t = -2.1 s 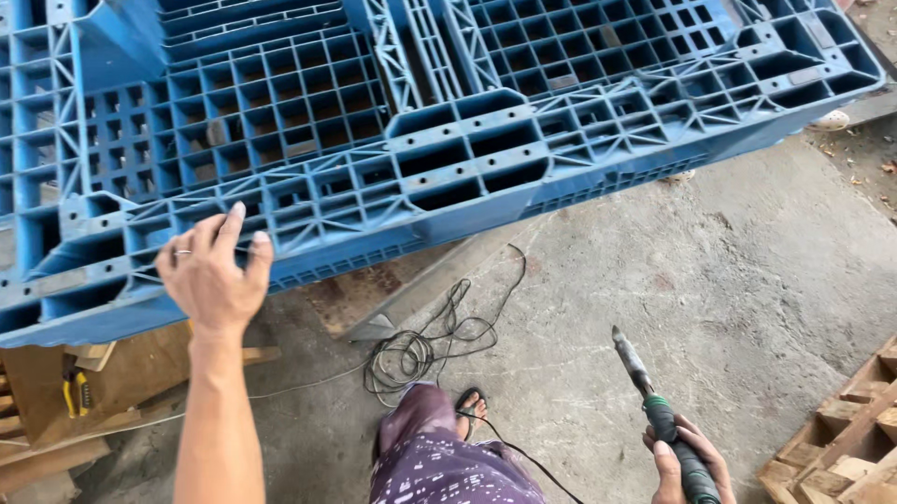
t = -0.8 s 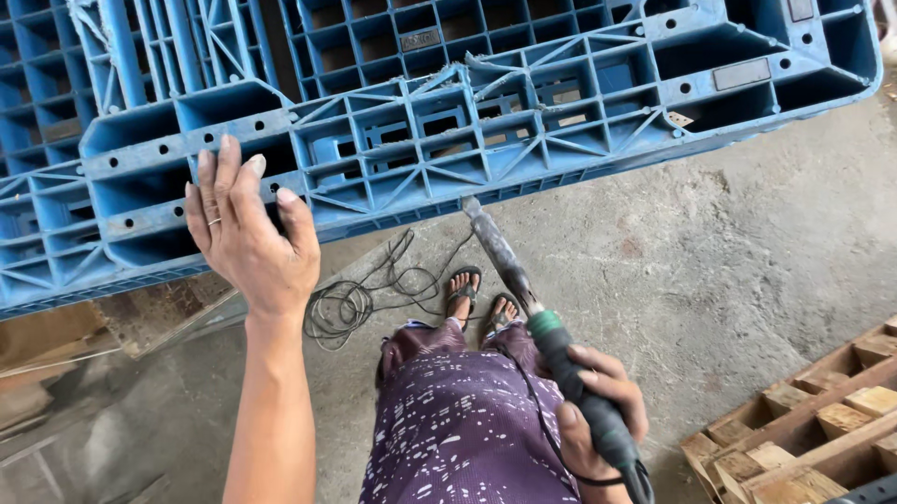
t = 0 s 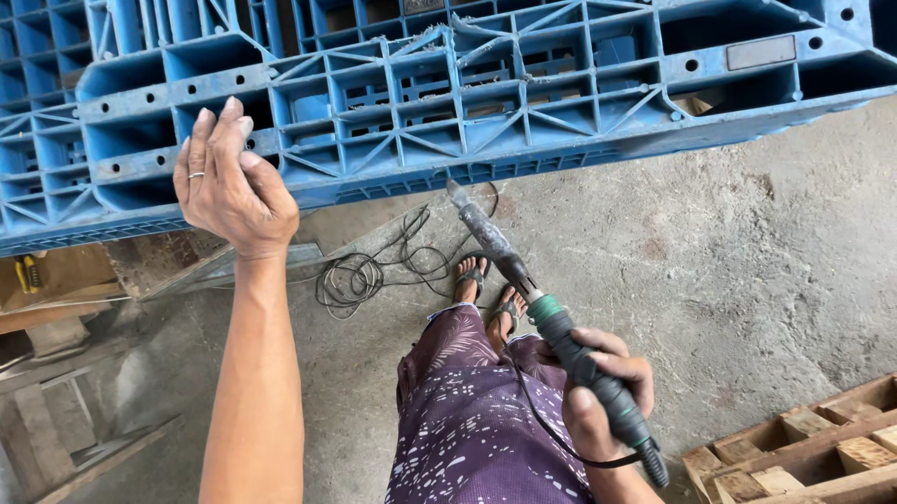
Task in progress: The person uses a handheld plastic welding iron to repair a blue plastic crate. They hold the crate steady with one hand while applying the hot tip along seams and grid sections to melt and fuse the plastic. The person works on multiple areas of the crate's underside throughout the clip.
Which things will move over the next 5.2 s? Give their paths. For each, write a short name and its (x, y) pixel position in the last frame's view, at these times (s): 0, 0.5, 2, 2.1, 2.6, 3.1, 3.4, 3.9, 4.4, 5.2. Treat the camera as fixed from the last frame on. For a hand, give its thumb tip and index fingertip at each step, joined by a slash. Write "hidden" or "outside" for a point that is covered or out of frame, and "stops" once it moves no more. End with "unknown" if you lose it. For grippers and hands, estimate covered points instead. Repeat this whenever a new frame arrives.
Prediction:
corded plastic welding iron with green and black handle: (544, 309) (541, 312) (842, 395) outside outside outside outside outside (804, 59) (580, 2)
left hand: (246, 150)/(247, 118) (243, 151)/(246, 119) (290, 116)/(276, 89) (341, 90)/(334, 58) (458, 93)/outside (478, 72)/(467, 29) (334, 38)/outside (694, 184)/(680, 75) (642, 280)/(660, 279) (360, 253)/(352, 225)
right hand: (582, 396)/(603, 359) (545, 386)/(570, 365) (802, 383)/(829, 365) (856, 369)/(890, 351) outside outside outside outside outside outside

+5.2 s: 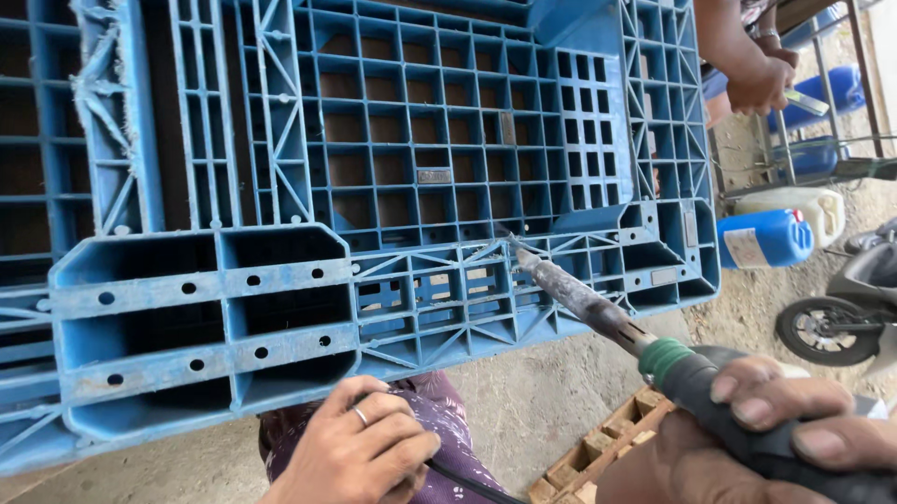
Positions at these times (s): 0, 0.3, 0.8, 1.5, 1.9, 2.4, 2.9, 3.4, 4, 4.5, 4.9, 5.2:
corded plastic welding iron with green and black handle: (662, 358) (654, 373) (647, 380) (641, 378) (644, 368) (666, 370) (654, 360) (660, 352) (658, 341) (658, 320) (659, 321) (660, 311)
left hand: (426, 458)/(431, 442) (404, 438)/(407, 413) (398, 436)/(403, 410) (397, 430)/(399, 405) (397, 428)/(399, 403) (400, 429)/(404, 401) (401, 427)/(405, 402) (404, 424)/(407, 399) (407, 423)/(409, 402) (412, 423)/(415, 401) (414, 419)/(416, 400) (417, 417)/(418, 397)
right hand: (809, 490)/(815, 443) (801, 476)/(808, 460) outside/(798, 489) outside/(808, 485) outside/(813, 466) outside/(849, 467) (773, 486)/(825, 442) (800, 485)/(824, 437) (809, 458)/(819, 405) (820, 413)/(820, 369) (834, 401)/(827, 359) (830, 384)/(819, 348)

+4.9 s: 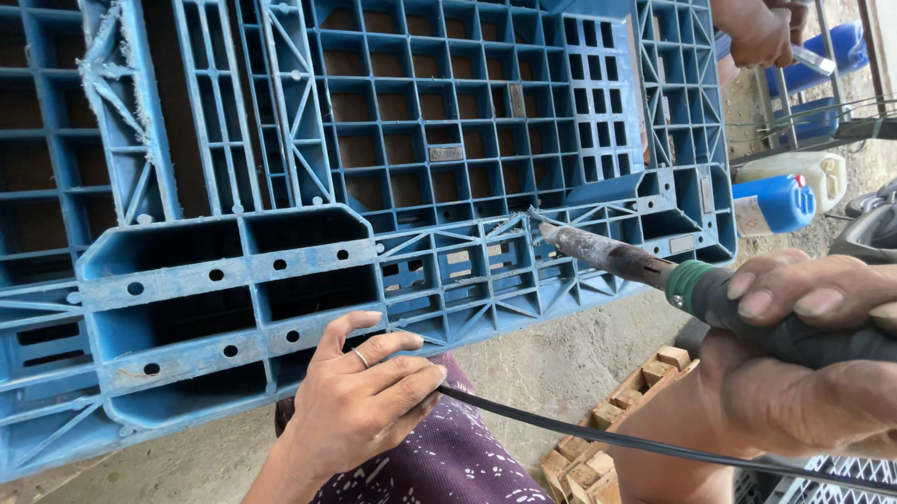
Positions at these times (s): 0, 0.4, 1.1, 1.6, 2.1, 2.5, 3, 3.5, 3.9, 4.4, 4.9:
corded plastic welding iron with green and black handle: (687, 284) (688, 273) (681, 264) (737, 314) (762, 350) (715, 323) (710, 317) (713, 317) (739, 326) (732, 246) (719, 209)
left hand: (439, 396)/(441, 377) (442, 394)/(443, 373) (444, 391)/(446, 371) (461, 409)/(462, 391) (523, 440)/(532, 424) (530, 422)/(531, 405) (502, 422)/(508, 408) (452, 391)/(456, 378) (442, 393)/(444, 377) (432, 384)/(439, 372) (433, 379)/(444, 369)
right hand: (875, 350)/(862, 311) (871, 334)/(853, 301) (871, 302)/(840, 276) outside outside (805, 396)/outside (861, 421)/(891, 371) (895, 401)/(873, 372) outside/(881, 383) outside/(883, 239) outside/(878, 175)

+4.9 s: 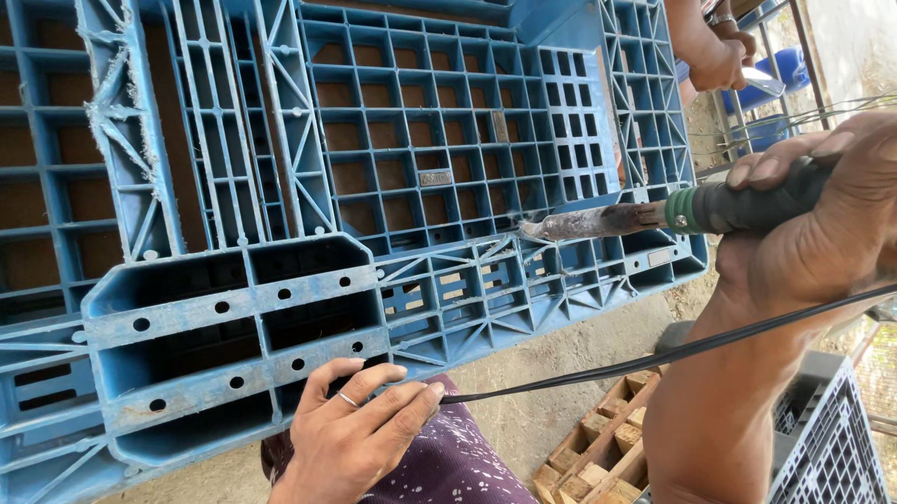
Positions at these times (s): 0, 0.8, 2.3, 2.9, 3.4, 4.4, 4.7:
corded plastic welding iron with green and black handle: (683, 210) (679, 215) (665, 220) (660, 231) (653, 238) (686, 248) (678, 249)
right hand: (867, 152)/(815, 171) (864, 172)/(816, 180) (852, 238)/(808, 216) (852, 257)/(808, 228) (857, 272)/(811, 234) outside/(854, 249) outside/(855, 241)

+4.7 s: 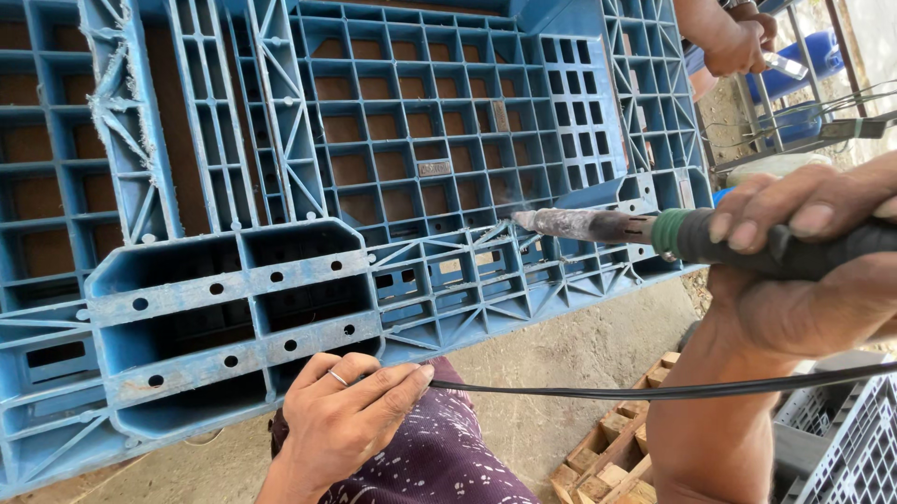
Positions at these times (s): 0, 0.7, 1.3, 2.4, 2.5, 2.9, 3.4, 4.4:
corded plastic welding iron with green and black handle: (669, 234) (667, 241) (711, 272) (691, 281) (688, 288) (692, 310) (673, 340) (675, 336)
left hand: (418, 384)/(427, 370) (418, 384)/(428, 368) (445, 390)/(456, 374) (486, 376)/(484, 361) (485, 374)/(484, 359) (464, 392)/(469, 369) (431, 394)/(445, 371) (430, 397)/(449, 376)
right hand: (895, 271)/(851, 221) (881, 277)/(849, 236) outside/(860, 277) (836, 328)/(804, 293) (832, 330)/(800, 299) (825, 357)/(795, 325) (823, 390)/(792, 357) (811, 389)/(782, 360)

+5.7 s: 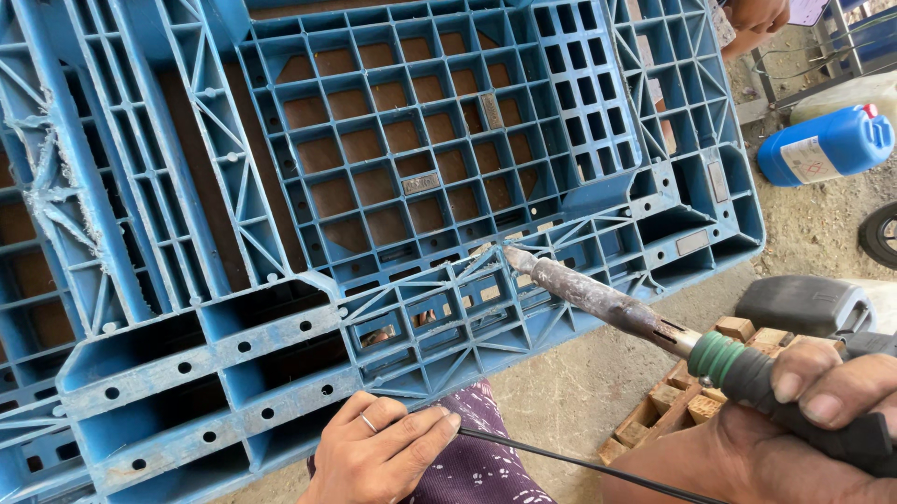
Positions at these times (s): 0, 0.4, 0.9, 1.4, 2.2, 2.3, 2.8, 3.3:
corded plastic welding iron with green and black handle: (713, 357) (747, 358) (712, 358) (710, 360) (709, 360) (715, 356) (751, 314) (650, 157)
left hand: (434, 438)/(451, 418) (437, 438)/(452, 419) (433, 442)/(455, 418) (438, 433)/(455, 416) (440, 431)/(454, 418) (441, 427)/(454, 416) (441, 431)/(458, 416) (459, 436)/(453, 413)
right hand: (892, 438)/(853, 400) outside/(859, 397) (882, 441)/(843, 405) (876, 444)/(837, 411) (873, 442)/(832, 410) (871, 438)/(829, 408) outside/(858, 346) outside/(773, 35)

